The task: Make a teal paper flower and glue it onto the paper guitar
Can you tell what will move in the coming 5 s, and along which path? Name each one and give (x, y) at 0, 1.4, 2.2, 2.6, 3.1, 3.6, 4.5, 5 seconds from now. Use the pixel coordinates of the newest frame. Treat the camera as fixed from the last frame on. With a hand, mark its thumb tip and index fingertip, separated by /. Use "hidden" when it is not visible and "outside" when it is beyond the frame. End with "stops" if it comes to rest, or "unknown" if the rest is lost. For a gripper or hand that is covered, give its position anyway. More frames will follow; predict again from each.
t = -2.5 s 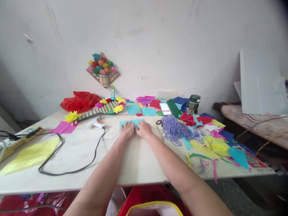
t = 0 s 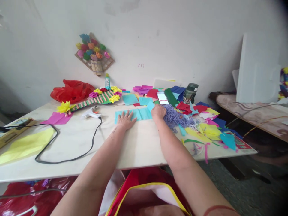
teal paper strip: (136, 114) (138, 114) (141, 114) stops
yellow paper sheet: (27, 145) (27, 145) (27, 145) (27, 145) (27, 145) (24, 146) (123, 114) (124, 116)
left hand: (137, 118)/(132, 112) (119, 115)/(114, 109) (118, 113)/(113, 108) (100, 105)/(97, 103) unknown
right hand: (156, 108)/(155, 107) (135, 117)/(137, 112) (125, 118)/(126, 112) (116, 124)/(117, 118) unknown

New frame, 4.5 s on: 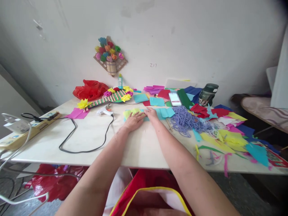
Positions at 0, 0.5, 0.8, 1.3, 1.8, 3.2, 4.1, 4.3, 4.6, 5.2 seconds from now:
white hot glue gun: (105, 111) (105, 111) (105, 111) (103, 111) (93, 113) stops
left hand: (142, 120)/(146, 116) (123, 117)/(123, 113) (121, 115)/(121, 111) (114, 113)/(114, 112) (99, 118)/(101, 116) (125, 113)/(123, 114) (123, 114)/(123, 111) stops
right hand: (145, 111)/(146, 106) (146, 115)/(141, 110) (146, 117)/(140, 113) (145, 117)/(139, 114) (145, 117)/(139, 115) (143, 117)/(140, 118) (140, 118)/(138, 119) (140, 118)/(138, 118) (139, 119)/(139, 119) (139, 119)/(135, 118)

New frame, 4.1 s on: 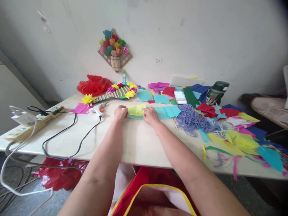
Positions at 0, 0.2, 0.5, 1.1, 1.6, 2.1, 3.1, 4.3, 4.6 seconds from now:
right hand: (144, 115)/(142, 116) (144, 115)/(142, 115) (143, 116)/(143, 116) (143, 116)/(139, 115) (144, 116)/(139, 116) (143, 117)/(139, 116) (138, 117)/(137, 113) (137, 118)/(136, 112) unknown

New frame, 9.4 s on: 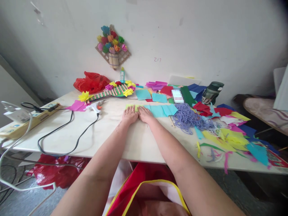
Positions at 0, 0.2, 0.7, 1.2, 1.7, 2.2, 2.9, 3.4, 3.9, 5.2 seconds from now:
left hand: (137, 112)/(134, 106) (130, 109)/(127, 104) (122, 106)/(117, 109) (128, 113)/(121, 114) (127, 113)/(120, 112) (128, 111)/(124, 111) (129, 107)/(124, 104) (131, 112)/(127, 101) (133, 112)/(134, 105) (136, 113)/(139, 108)

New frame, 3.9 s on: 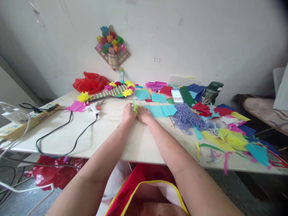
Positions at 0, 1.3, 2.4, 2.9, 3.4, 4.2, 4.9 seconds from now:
left hand: (133, 112)/(133, 105) (135, 113)/(138, 109) (143, 115)/(139, 109) (142, 115)/(138, 107) (134, 111)/(132, 105) (135, 114)/(137, 109) (138, 114)/(140, 108)

